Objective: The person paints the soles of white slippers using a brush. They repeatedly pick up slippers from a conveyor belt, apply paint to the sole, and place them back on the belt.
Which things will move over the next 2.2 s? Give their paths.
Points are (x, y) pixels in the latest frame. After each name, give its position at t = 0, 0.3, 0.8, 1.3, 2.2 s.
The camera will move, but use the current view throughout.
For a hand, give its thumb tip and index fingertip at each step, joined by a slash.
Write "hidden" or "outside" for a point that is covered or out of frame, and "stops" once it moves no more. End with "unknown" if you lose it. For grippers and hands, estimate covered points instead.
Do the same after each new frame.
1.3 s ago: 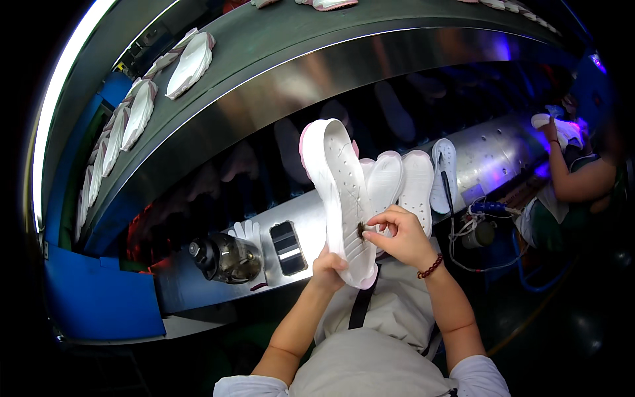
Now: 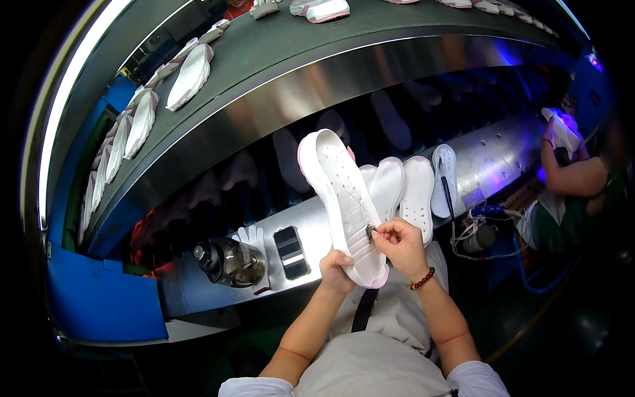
white slipper sole with pink trim: (344, 206) (347, 204) (351, 199) (348, 199) (292, 232)
small dark brush: (370, 231) (369, 231) (369, 226) (373, 230) (370, 166)
left hand: (346, 263)/(361, 223) (348, 265)/(355, 219) (354, 266)/(352, 211) (348, 261)/(361, 214) (288, 265)/(298, 233)
right hand: (374, 237)/(376, 235) (373, 237)/(376, 230) (371, 230)/(374, 223) (375, 227)/(378, 225) (373, 166)/(373, 165)

